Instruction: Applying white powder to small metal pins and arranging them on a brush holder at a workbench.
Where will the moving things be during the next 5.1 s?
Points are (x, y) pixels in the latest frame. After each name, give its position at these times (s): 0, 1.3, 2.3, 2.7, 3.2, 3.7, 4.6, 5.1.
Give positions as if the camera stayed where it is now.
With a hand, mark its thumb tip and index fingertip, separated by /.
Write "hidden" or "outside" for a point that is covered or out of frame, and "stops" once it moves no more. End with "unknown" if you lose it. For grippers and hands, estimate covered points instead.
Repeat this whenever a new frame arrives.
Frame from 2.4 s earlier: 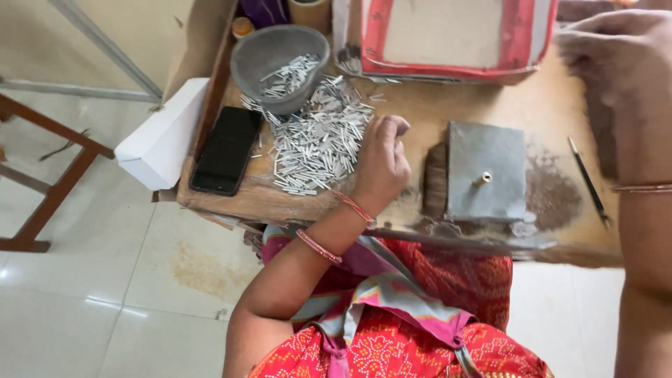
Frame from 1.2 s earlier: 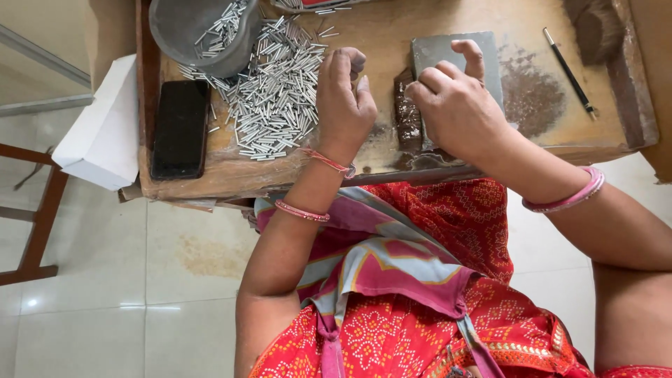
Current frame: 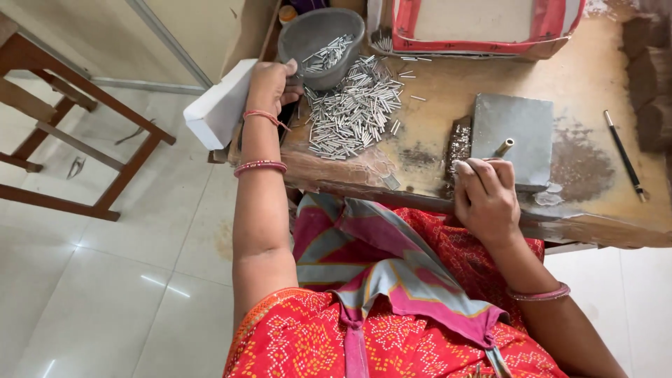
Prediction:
grey plastic bowl: (320, 48) (341, 51) (295, 46) stops
left hand: (293, 57)/(292, 71) (314, 98)/(308, 92) (429, 133)/(452, 96) (409, 124)/(421, 110) (494, 204)/(459, 132) (490, 175)/(453, 112) (494, 231)/(453, 149) (485, 147)/(452, 105)
right hand: (459, 173)/(457, 162) (460, 178)/(456, 162) (454, 177)/(452, 161) (455, 176)/(454, 159) (567, 182)/(581, 173) (556, 187)/(568, 181) stops

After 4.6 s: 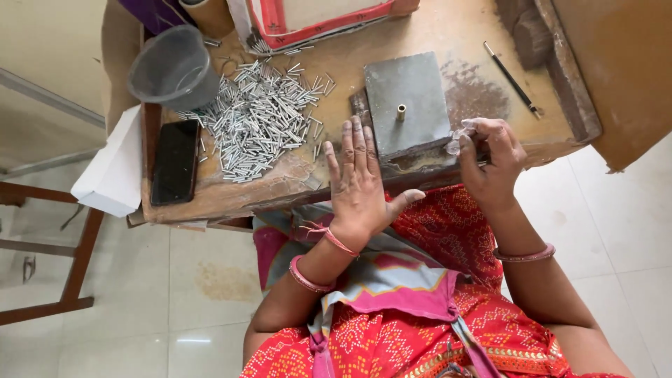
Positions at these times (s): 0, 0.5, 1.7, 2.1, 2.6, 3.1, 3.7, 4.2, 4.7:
thin translucent wrapping sheet: hidden hidden hidden hidden hidden (404, 156) (409, 178) (405, 191) (404, 191)
left hand: (425, 194)/(362, 126) (391, 114)/(354, 79) (353, 161)/(360, 136) (367, 163)/(358, 138) (372, 164)/(373, 144) (379, 165)/(378, 153) (367, 168)/(368, 160) (392, 201)/(400, 184) (397, 196)/(393, 198)
right hand: (465, 133)/(471, 124) (467, 129)/(473, 121) (380, 159)/(381, 148) (383, 158)/(383, 148) (384, 154)/(386, 148) (405, 161)/(407, 155) (410, 182)/(411, 175) (417, 200)/(413, 197) (402, 200)/(408, 191)

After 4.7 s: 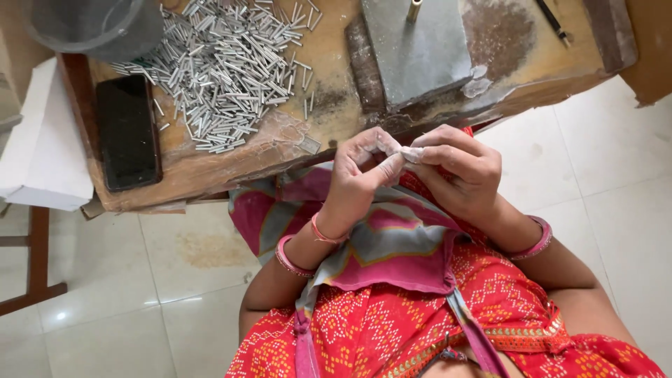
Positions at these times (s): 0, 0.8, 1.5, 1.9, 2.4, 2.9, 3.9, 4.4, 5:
thin translucent wrapping sheet: (412, 153) (441, 133) (425, 126) (421, 139) (443, 144) (437, 146) (435, 152) hidden hidden
left hand: (403, 159)/(398, 161) (310, 116)/(310, 111) (413, 140)/(416, 132) (409, 156)/(417, 144) (417, 158)/(408, 153) (417, 156)/(408, 153) (419, 157)/(407, 152) (420, 160)/(415, 164) (425, 158)/(413, 153)
right hand: (410, 164)/(418, 154) (436, 134)/(445, 128) (432, 132)/(426, 130) (436, 155)/(426, 138) (446, 154)/(446, 149) (441, 154)/(448, 147) (436, 155)/(443, 141) (439, 158)/(450, 151) (437, 161)/(435, 154)

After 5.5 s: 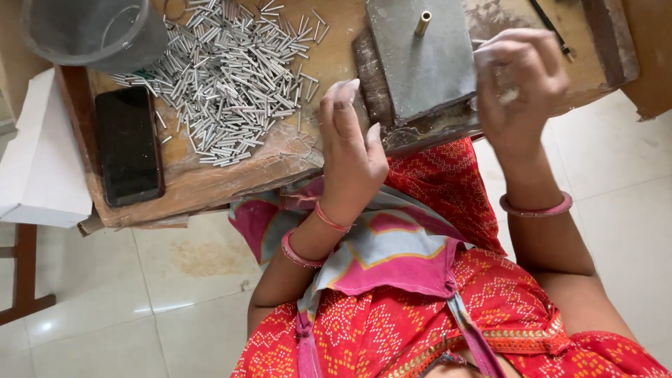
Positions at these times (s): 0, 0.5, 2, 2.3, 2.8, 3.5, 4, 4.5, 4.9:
thin translucent wrapping sheet: hidden hidden (405, 139) (415, 129) (413, 127) (409, 128) (437, 135) (429, 137) (436, 144)
left hand: (373, 127)/(354, 78) (356, 122)/(362, 102) (390, 142)/(388, 137) (305, 87)/(312, 76) (337, 117)/(352, 96) (402, 146)/(406, 136) (408, 150)/(406, 146) (411, 152)/(400, 149) (410, 152)/(399, 148)
right hand: (481, 54)/(481, 55) (381, 115)/(378, 102) (411, 140)/(415, 132) (421, 130)/(419, 126) (415, 130)/(417, 124) (420, 135)/(413, 129) (440, 145)/(442, 143) (431, 146)/(434, 139) (425, 150)/(432, 108)

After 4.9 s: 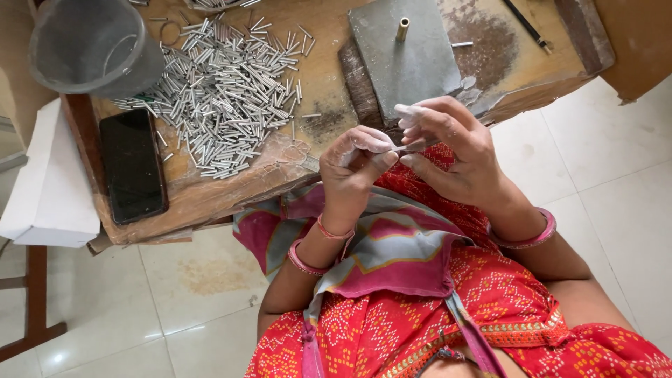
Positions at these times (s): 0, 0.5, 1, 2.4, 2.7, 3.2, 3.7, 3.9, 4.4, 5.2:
small silver pin: (400, 148) (399, 150) (384, 149) (401, 149) (398, 173) (384, 155) (380, 156) (378, 157) (374, 159) (392, 170)
thin translucent wrapping sheet: (414, 146) (415, 146) (408, 142) (410, 143) (415, 151) (405, 142) (400, 146) (398, 147) (394, 150) (406, 161)
left hand: (394, 155)/(382, 152) (397, 154)/(389, 151) (388, 149)/(378, 150) (398, 155)/(395, 149) (397, 162)/(403, 157) (390, 160)/(390, 152) (373, 165)/(373, 157) (370, 165)/(369, 152) (371, 150)/(366, 120) (386, 165)/(381, 167)
right hand: (404, 153)/(406, 112) (418, 147)/(423, 140) (401, 146)/(412, 138) (409, 148)/(414, 138) (414, 152)/(417, 138) (409, 151)/(411, 140) (385, 132)/(386, 128) (384, 143)/(378, 127) (394, 160)/(397, 123) (407, 164)/(412, 155)

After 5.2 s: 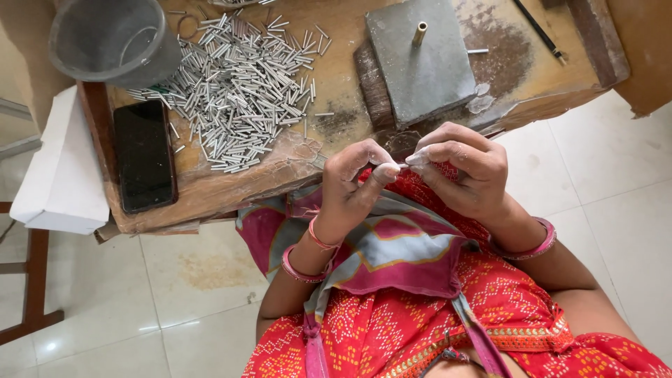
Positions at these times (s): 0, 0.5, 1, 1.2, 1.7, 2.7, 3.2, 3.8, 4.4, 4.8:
small silver pin: (404, 166) (401, 158) (462, 68) (461, 35) stops
thin translucent wrapping sheet: hidden hidden hidden hidden hidden (400, 129) (397, 143) (407, 139) (402, 129) (398, 146)
left hand: (395, 165)/(390, 166) (401, 164)/(393, 163) (393, 147)/(376, 107) (380, 135)/(360, 97) (368, 153)/(354, 97) (380, 143)/(380, 110) (389, 152)/(384, 148) (322, 122)/(322, 118) (390, 142)/(386, 133) (390, 163)/(392, 153)
right hand: (416, 164)/(421, 156) (410, 160)/(421, 155) (480, 68)/(479, 70) (506, 53)/(504, 39) (381, 122)/(376, 106) (409, 137)/(403, 132) (396, 160)/(405, 136) (407, 145)/(411, 135) (411, 133)/(403, 131) (414, 162)/(399, 149)

